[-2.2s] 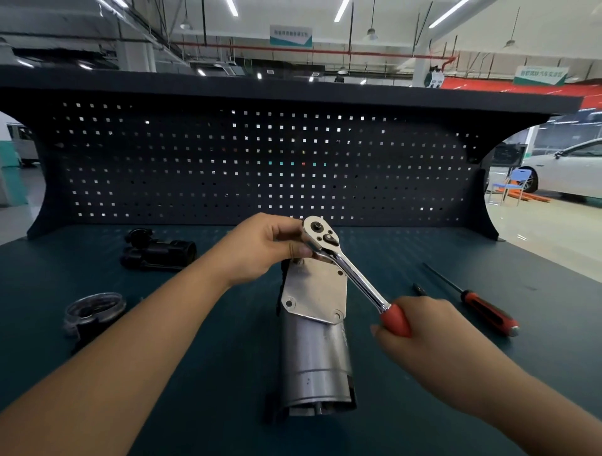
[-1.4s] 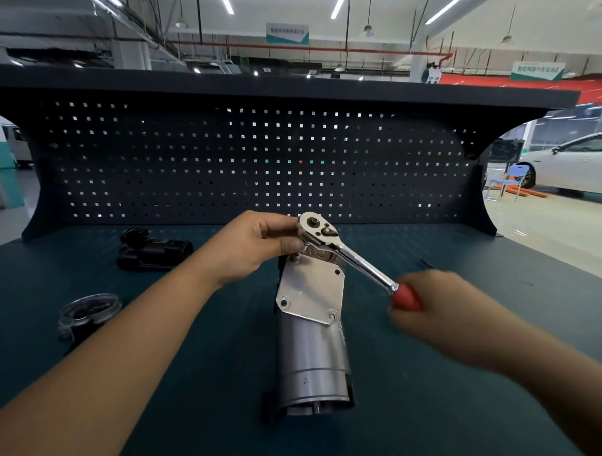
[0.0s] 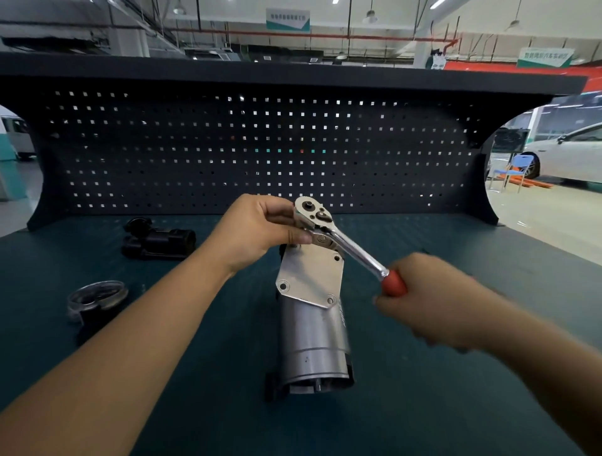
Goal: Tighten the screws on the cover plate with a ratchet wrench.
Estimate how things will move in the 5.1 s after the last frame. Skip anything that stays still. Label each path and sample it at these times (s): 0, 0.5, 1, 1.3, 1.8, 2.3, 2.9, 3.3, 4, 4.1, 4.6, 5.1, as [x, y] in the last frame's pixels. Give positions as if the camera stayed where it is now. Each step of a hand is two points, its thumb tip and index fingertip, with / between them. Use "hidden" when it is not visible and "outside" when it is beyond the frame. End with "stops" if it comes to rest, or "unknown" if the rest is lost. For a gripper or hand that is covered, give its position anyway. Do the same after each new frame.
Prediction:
ratchet wrench with red handle: [374, 267] [382, 232] [379, 265] [383, 238] [385, 247] [370, 278] [380, 255] [380, 256] [371, 279] [379, 260] [370, 283] [378, 247]
left hand: [307, 242]/[314, 223] [301, 232]/[316, 218] [314, 238]/[316, 220] [305, 236]/[319, 220] [313, 237]/[324, 220] [311, 242]/[311, 223] [305, 242]/[314, 225] [312, 235]/[320, 219] [312, 237]/[312, 219] [312, 234]/[314, 218] [311, 240]/[317, 221] [301, 225]/[317, 216]
right hand: [376, 295]/[398, 304] [389, 253]/[407, 254] [378, 287]/[397, 298] [386, 258]/[408, 263] [385, 268]/[408, 275] [359, 299]/[386, 315] [375, 273]/[402, 285] [375, 278]/[401, 290] [354, 300]/[388, 315] [371, 284]/[400, 296] [357, 305]/[386, 320] [373, 273]/[403, 279]

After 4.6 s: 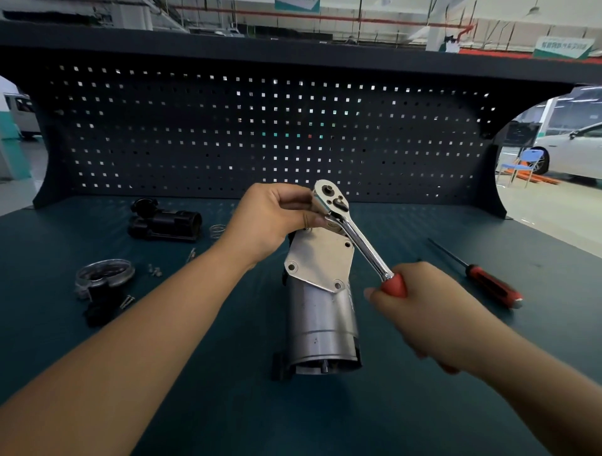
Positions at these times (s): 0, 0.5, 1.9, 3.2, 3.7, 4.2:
ratchet wrench with red handle: [381, 268] [391, 232] [402, 235] [377, 241] [386, 213] [384, 210]
square metal cover plate: [320, 260] [320, 260] [321, 259] [326, 254] [336, 241] [335, 239]
left hand: [322, 223]/[330, 204] [312, 207]/[329, 199] [312, 229]/[318, 219] [317, 224]/[318, 219] [313, 222]/[313, 219] [311, 224]/[322, 208]
right hand: [367, 289]/[397, 305] [384, 259]/[415, 265] [397, 262]/[435, 265] [342, 255]/[363, 283] [353, 231]/[368, 249] [353, 227]/[368, 247]

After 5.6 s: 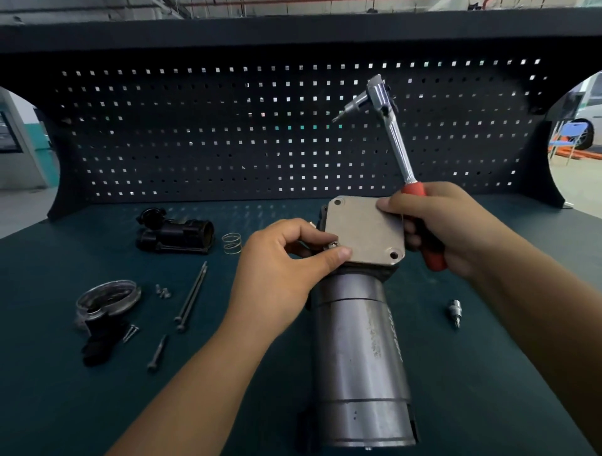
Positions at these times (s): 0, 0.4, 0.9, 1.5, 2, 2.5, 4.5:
ratchet wrench with red handle: [406, 172] [393, 186] [399, 195] [387, 192] [392, 193] [391, 194] hidden
left hand: [351, 250]/[340, 244] [355, 250]/[346, 238] [341, 242]/[366, 234] [344, 253]/[348, 242] [351, 249]/[346, 235] [345, 249]/[362, 242] unknown
right hand: [373, 202]/[396, 215] [363, 207]/[376, 206] [367, 209]/[378, 215] [360, 206]/[368, 214] stops

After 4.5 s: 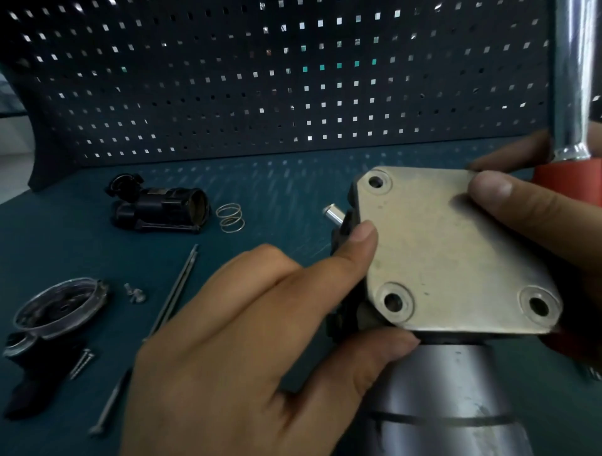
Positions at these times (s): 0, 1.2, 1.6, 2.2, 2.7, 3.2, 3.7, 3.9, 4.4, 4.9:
ratchet wrench with red handle: hidden hidden hidden [574, 128] outside outside [572, 119] [567, 120] [569, 118] [562, 120]
square metal cover plate: hidden hidden hidden [424, 253] [432, 240] [440, 231] [430, 234] stops
short silver Torx screw: hidden hidden hidden outside outside outside [371, 295] [384, 293] [412, 319] [419, 319]

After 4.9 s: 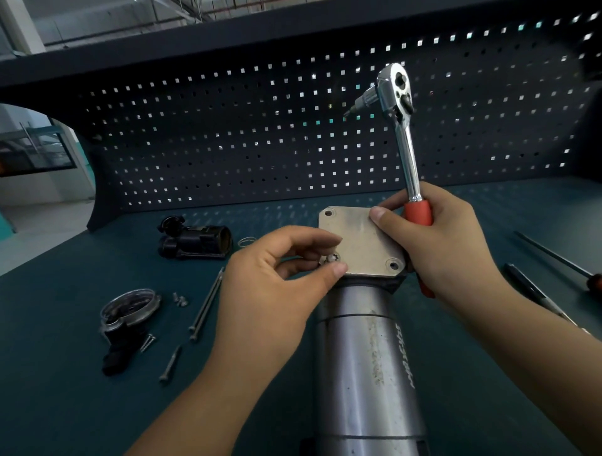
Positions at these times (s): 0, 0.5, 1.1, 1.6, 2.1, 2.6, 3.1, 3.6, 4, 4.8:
ratchet wrench with red handle: [412, 184] [412, 183] [399, 192] stops
square metal cover plate: [361, 241] [361, 240] [347, 239] stops
short silver Torx screw: [333, 258] [330, 256] [316, 257] stops
left hand: [346, 268]/[344, 233] [341, 263]/[340, 239] [319, 260]/[326, 239] [325, 256]/[329, 238] [322, 260]/[327, 245] [331, 253]/[328, 240] [321, 256]/[326, 235] [331, 252]/[329, 231] [325, 253]/[318, 230] [320, 257]/[319, 238]
right hand: [370, 207]/[382, 215] [368, 207]/[382, 214] [365, 213]/[366, 212] stops

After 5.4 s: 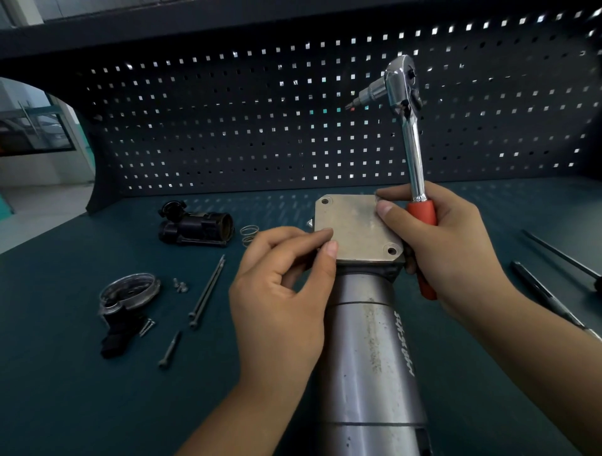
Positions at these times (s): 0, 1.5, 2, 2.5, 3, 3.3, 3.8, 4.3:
ratchet wrench with red handle: [417, 181] [341, 224] [331, 229] [324, 229] [322, 227] [325, 227] [318, 228] [331, 226]
square metal cover plate: [358, 228] [349, 211] [345, 214] [345, 211] [340, 212] [344, 210] [336, 211] [342, 211]
left hand: [335, 241]/[338, 227] [364, 256]/[351, 221] [358, 261]/[349, 221] [362, 263]/[350, 231] [357, 256]/[348, 228] [360, 258]/[348, 235] [363, 262]/[347, 225] [364, 259]/[346, 216]
right hand: [378, 200]/[378, 197] [348, 265]/[340, 256] [353, 255]/[351, 255] [342, 258]/[353, 260] [326, 260]/[366, 261] [319, 257]/[365, 260] [333, 258]/[340, 252] [355, 257]/[352, 249]

